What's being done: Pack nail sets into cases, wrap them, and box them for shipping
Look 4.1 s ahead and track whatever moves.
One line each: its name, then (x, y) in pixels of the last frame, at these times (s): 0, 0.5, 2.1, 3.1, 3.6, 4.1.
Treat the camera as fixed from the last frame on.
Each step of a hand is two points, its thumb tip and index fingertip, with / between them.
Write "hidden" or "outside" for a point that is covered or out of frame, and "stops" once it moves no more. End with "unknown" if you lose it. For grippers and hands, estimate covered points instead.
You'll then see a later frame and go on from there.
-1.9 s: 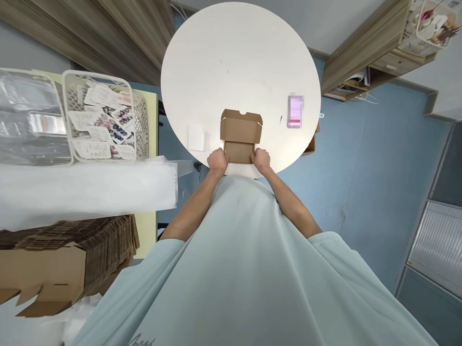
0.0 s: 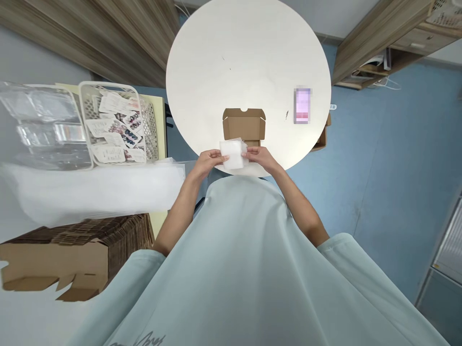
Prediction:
small brown cardboard mailer box: (243, 130) (243, 130) (243, 132) (245, 146) (245, 149) (245, 153)
white foam-wrapped nail case: (233, 154) (243, 149) (244, 142) hidden hidden hidden
left hand: (232, 157)/(226, 155) (238, 151)/(234, 146) unknown
right hand: (239, 153)/(241, 152) (249, 150)/(249, 153) (253, 119)/(257, 109) (261, 157)/(260, 150) (256, 162)/(257, 160) (260, 163)/(255, 163)

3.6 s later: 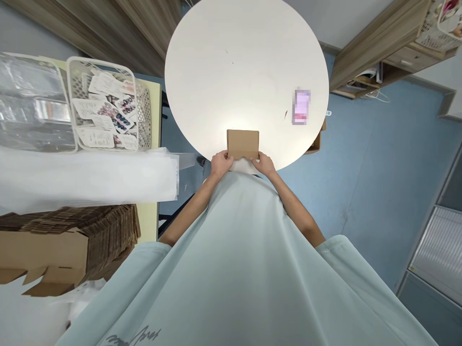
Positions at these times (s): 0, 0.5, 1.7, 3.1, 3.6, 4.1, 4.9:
small brown cardboard mailer box: (243, 144) (242, 148) (243, 151) (242, 154) (243, 162) (249, 173) (293, 188)
left hand: (231, 158)/(233, 153) (226, 159)/(230, 158) (229, 149)/(226, 145) (230, 154)/(227, 153) (233, 170)/(231, 167) (238, 182)/(233, 179) (284, 190)/(276, 183)
right hand: (252, 159)/(253, 157) (257, 160)/(252, 160) (257, 149)/(257, 147) (256, 154)/(255, 152) (255, 169)/(255, 167) (262, 183)/(262, 178) (301, 203)/(301, 201)

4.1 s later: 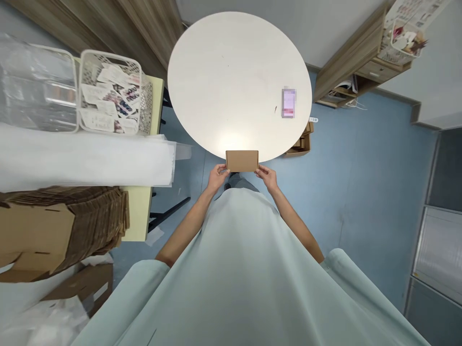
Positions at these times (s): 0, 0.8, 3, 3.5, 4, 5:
small brown cardboard mailer box: (242, 161) (286, 174) (303, 124) (296, 126) stops
left hand: (231, 168)/(226, 167) (276, 172)/(268, 170) (303, 130)/(302, 131) (295, 131)/(295, 131) (313, 129)/(311, 130) (358, 135)/(344, 135)
right hand: (254, 167)/(255, 166) (293, 186)/(293, 187) (303, 128)/(302, 130) (295, 132)/(294, 132) (309, 132)/(307, 132) (348, 141)/(340, 141)

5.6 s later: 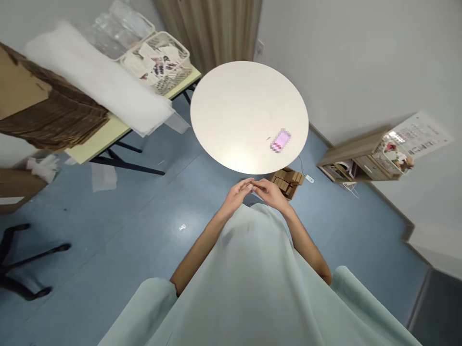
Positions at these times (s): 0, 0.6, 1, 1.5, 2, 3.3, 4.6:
card of dark press-on nails: hidden hidden hidden hidden hidden (160, 59) (179, 70)
left hand: (253, 184)/(256, 178) (186, 128)/(193, 133) (165, 96)/(177, 107) (145, 76)/(153, 78) (160, 80)/(164, 74) (154, 51)/(157, 62) (178, 69)/(191, 75)
right hand: (251, 187)/(246, 184) (188, 137)/(183, 136) (170, 111)/(165, 108) (136, 72)/(145, 77) (130, 70)/(145, 80) (171, 77)/(179, 85) (174, 76)/(179, 88)

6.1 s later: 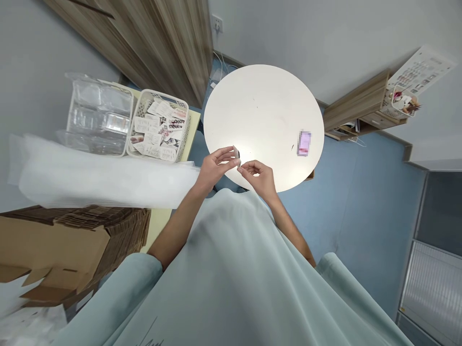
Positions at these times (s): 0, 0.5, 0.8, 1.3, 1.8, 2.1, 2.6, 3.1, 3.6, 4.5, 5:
card of dark press-on nails: (237, 157) (239, 156) (240, 156) (240, 157) (242, 163) (240, 162) (232, 168) (231, 164) hidden hidden hidden
clear plastic hinged case: hidden hidden hidden hidden hidden hidden hidden hidden hidden (67, 81) (86, 80)
left hand: (242, 160)/(236, 149) (234, 156)/(230, 151) (234, 152)/(231, 147) (233, 150)/(229, 156) (238, 170)/(232, 163) (236, 168)/(230, 164) (226, 172)/(227, 169) (219, 173)/(219, 167) (158, 154)/(158, 145) (89, 87)/(46, 63) (101, 82)/(82, 73)
right hand: (237, 166)/(242, 170) (247, 160)/(251, 166) (247, 160)/(250, 165) (249, 157)/(249, 162) (251, 156)/(251, 156) (248, 156)/(248, 154) (238, 167)/(237, 164) (236, 165)/(236, 161) (200, 152)/(201, 149) (143, 141)/(156, 139) (153, 143)/(167, 143)

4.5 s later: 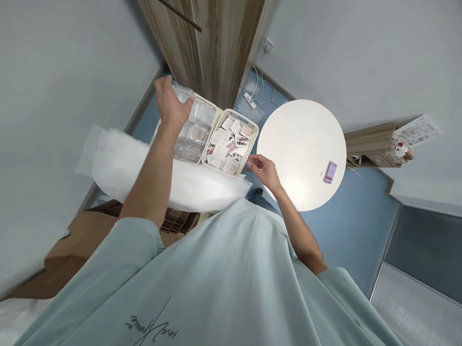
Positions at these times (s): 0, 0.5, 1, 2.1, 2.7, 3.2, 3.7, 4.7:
card of dark press-on nails: hidden hidden hidden (308, 191) hidden hidden hidden (271, 181)
clear plastic hinged case: (180, 94) (184, 91) (228, 107) (314, 187) (315, 197) (321, 195) (310, 192) (271, 194)
left hand: (195, 102)/(171, 77) (195, 94)/(183, 84) (242, 119)/(225, 94) (317, 198)/(314, 174) (322, 208)/(315, 189) (320, 203)/(312, 186) (308, 199)/(303, 180) (273, 199)/(262, 187)
right hand: (246, 162)/(246, 159) (253, 165)/(253, 163) (262, 163)/(261, 159) (322, 194)/(309, 178) (318, 212)/(308, 189) (334, 203)/(316, 190) (326, 190)/(311, 189) (273, 185)/(274, 179)

